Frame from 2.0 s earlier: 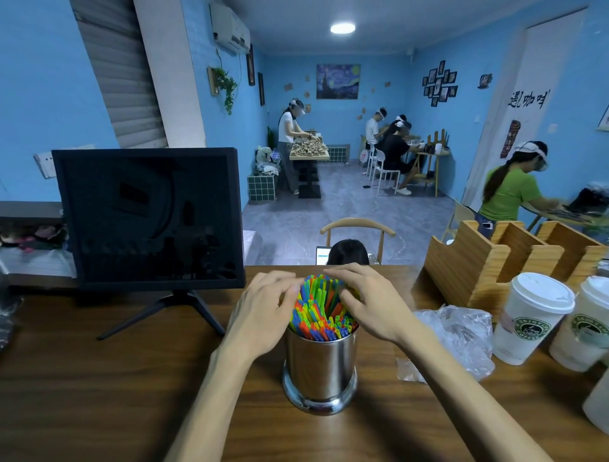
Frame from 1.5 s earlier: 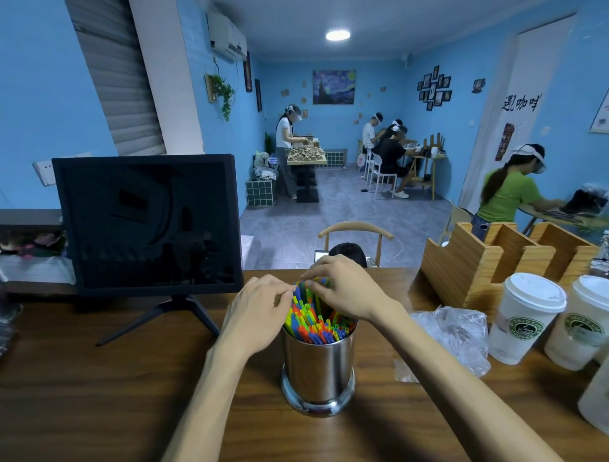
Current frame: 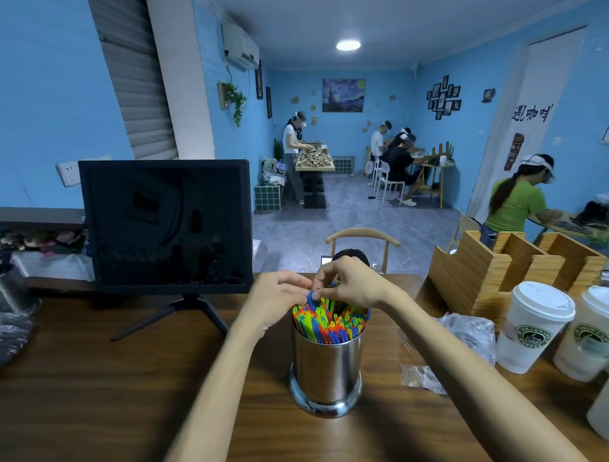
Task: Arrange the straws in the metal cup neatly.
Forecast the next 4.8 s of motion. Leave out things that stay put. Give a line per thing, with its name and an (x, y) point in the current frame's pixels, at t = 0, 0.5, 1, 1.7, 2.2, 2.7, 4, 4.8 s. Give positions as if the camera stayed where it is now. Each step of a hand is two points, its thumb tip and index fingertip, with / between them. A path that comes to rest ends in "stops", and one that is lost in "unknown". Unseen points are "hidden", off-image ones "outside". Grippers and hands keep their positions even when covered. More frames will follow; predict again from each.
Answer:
pair of blue straws: hidden hidden hidden (307, 286) (312, 286) (323, 292) (304, 241) (314, 264)
left hand: (306, 297)/(309, 286) (306, 297)/(305, 284) (305, 295)/(300, 281) (312, 267)/(305, 254) (306, 268)/(315, 254) (306, 281)/(312, 273) (260, 230)/(261, 227) (314, 232)/(312, 221)
right hand: (311, 296)/(317, 294) (313, 296)/(314, 295) (314, 281)/(318, 280) (308, 277)/(317, 263) (314, 272)/(330, 253) (320, 270)/(324, 261) (354, 257)/(353, 254) (323, 290)/(325, 294)

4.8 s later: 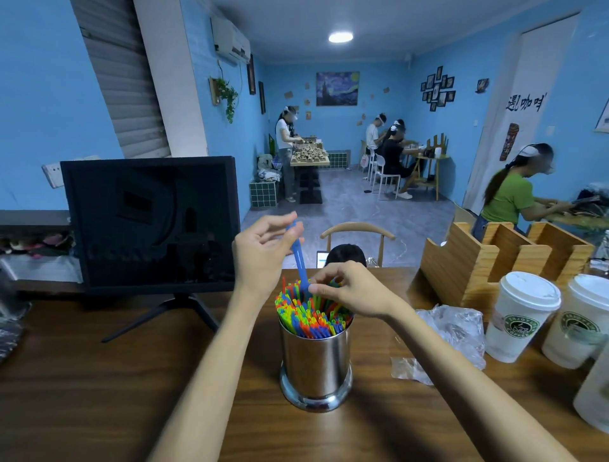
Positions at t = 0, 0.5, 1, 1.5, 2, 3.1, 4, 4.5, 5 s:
left hand: (298, 228)/(294, 217) (313, 284)/(312, 277) (322, 317)/(315, 310) (314, 327)/(311, 315) (322, 331)/(314, 321) (300, 276)/(295, 269) (315, 345)/(312, 321) (328, 333)/(322, 308) (333, 322)/(332, 307)
right hand: (309, 286)/(312, 290) (329, 273)/(327, 271) (329, 274)/(325, 270) (328, 278)/(323, 276) (331, 280)/(325, 277) (365, 209)/(367, 216) (306, 294)/(311, 295) (350, 274)/(342, 275) (342, 297)/(339, 292)

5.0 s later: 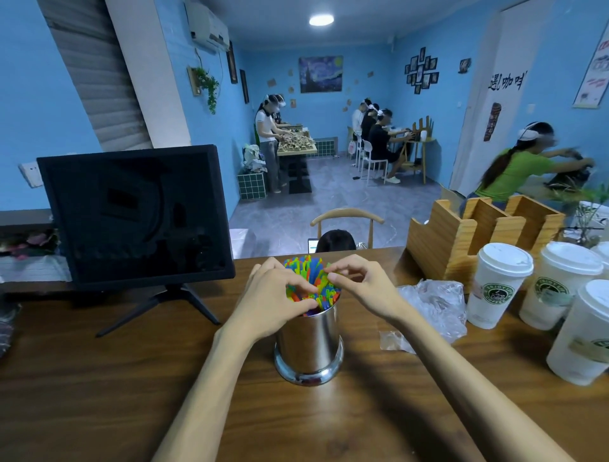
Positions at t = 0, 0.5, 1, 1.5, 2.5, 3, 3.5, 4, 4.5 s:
left hand: (320, 299)/(319, 285) (313, 287)/(309, 288) (328, 306)/(321, 290) (315, 300)/(311, 295) (302, 285)/(307, 276) (306, 287)/(299, 267) (307, 286)/(298, 262) (298, 276)/(303, 265) (287, 286)/(288, 293)
right hand: (328, 275)/(325, 271) (329, 306)/(322, 286) (322, 294)/(324, 287) (327, 301)/(322, 288) (330, 294)/(318, 279) (332, 291)/(321, 271) (320, 287)/(308, 266) (327, 286)/(315, 279) (320, 296)/(314, 285)

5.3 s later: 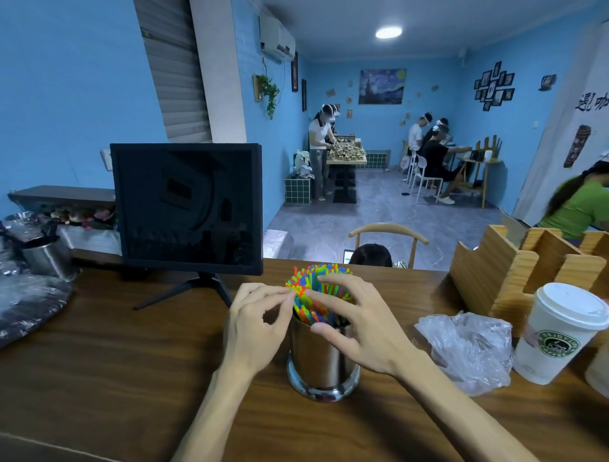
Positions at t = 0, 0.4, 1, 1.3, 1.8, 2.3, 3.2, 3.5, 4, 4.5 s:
green straw: hidden hidden hidden (293, 305) (275, 267) (291, 222) (335, 200) (343, 209) (331, 245) (315, 259)
yellow straw: hidden hidden hidden (292, 295) (323, 237) (312, 219) (327, 212) (339, 219) (337, 241) (325, 271)
left hand: (289, 296)/(294, 293) (277, 308)/(289, 294) (289, 301)/(287, 293) (282, 289)/(284, 281) (248, 231)/(244, 225) (242, 234)/(243, 244) (308, 254)/(314, 248) (320, 264)/(322, 254) (298, 301)/(298, 286) (305, 317)/(300, 303)
right hand: (315, 319)/(309, 295) (302, 304)/(309, 302) (291, 291)/(295, 290) (300, 286)/(298, 289) (347, 193)/(353, 203) (364, 250)/(376, 256) (304, 270)/(319, 265) (326, 216)/(343, 180) (327, 239)/(333, 205) (321, 271)/(315, 216)

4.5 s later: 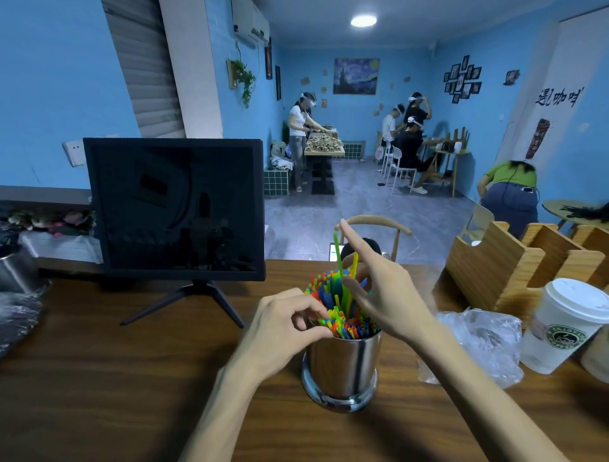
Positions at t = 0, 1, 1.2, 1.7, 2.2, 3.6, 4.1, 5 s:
green straw: (341, 269) (333, 297) (332, 302) (309, 238) (365, 228) hidden hidden hidden
yellow straw: (352, 281) (343, 278) (333, 290) (310, 234) (369, 224) hidden hidden hidden
left hand: (334, 332)/(328, 317) (332, 314)/(330, 304) (330, 304)/(331, 293) (286, 204)/(282, 186) (303, 247)/(299, 241) (314, 269)/(319, 266) (319, 265)/(324, 264) (310, 222)/(292, 202)
right hand: (345, 280)/(342, 223) (340, 285)/(339, 238) (340, 290)/(332, 278) (335, 282)/(327, 278) (397, 216)/(394, 217) (338, 291)/(336, 284) (362, 255)/(358, 239) (346, 305)/(348, 307)

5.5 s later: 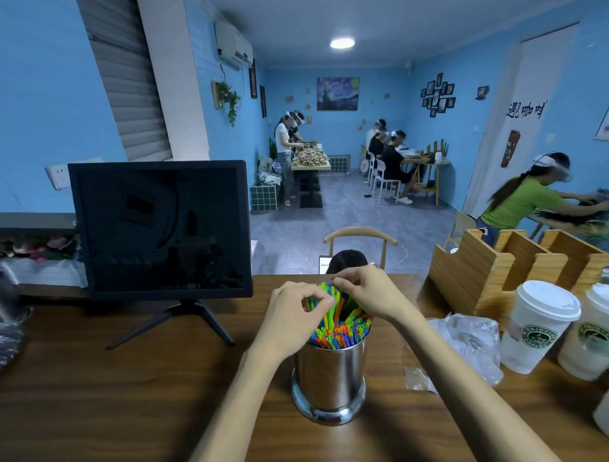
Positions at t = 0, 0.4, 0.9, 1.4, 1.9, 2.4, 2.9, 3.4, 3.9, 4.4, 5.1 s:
yellow straw: hidden hidden hidden (339, 241) (297, 256) (334, 299) hidden hidden hidden hidden hidden
left hand: (332, 296)/(332, 298) (324, 290)/(327, 291) (329, 282)/(320, 261) (325, 268)/(333, 259) (286, 244)/(265, 220) (339, 297)/(339, 274) (332, 294)/(331, 299) (330, 297)/(330, 300) (330, 296)/(330, 299) (330, 296)/(331, 301) (325, 276)/(333, 264)
right hand: (334, 280)/(331, 280) (333, 278)/(337, 283) (326, 282)/(336, 287) (380, 190)/(379, 199) (341, 296)/(341, 292) (356, 282)/(351, 281) (350, 293)/(351, 296) (353, 298)/(357, 289) (349, 295)/(351, 293) (340, 292)/(347, 290) (395, 195)/(396, 196)

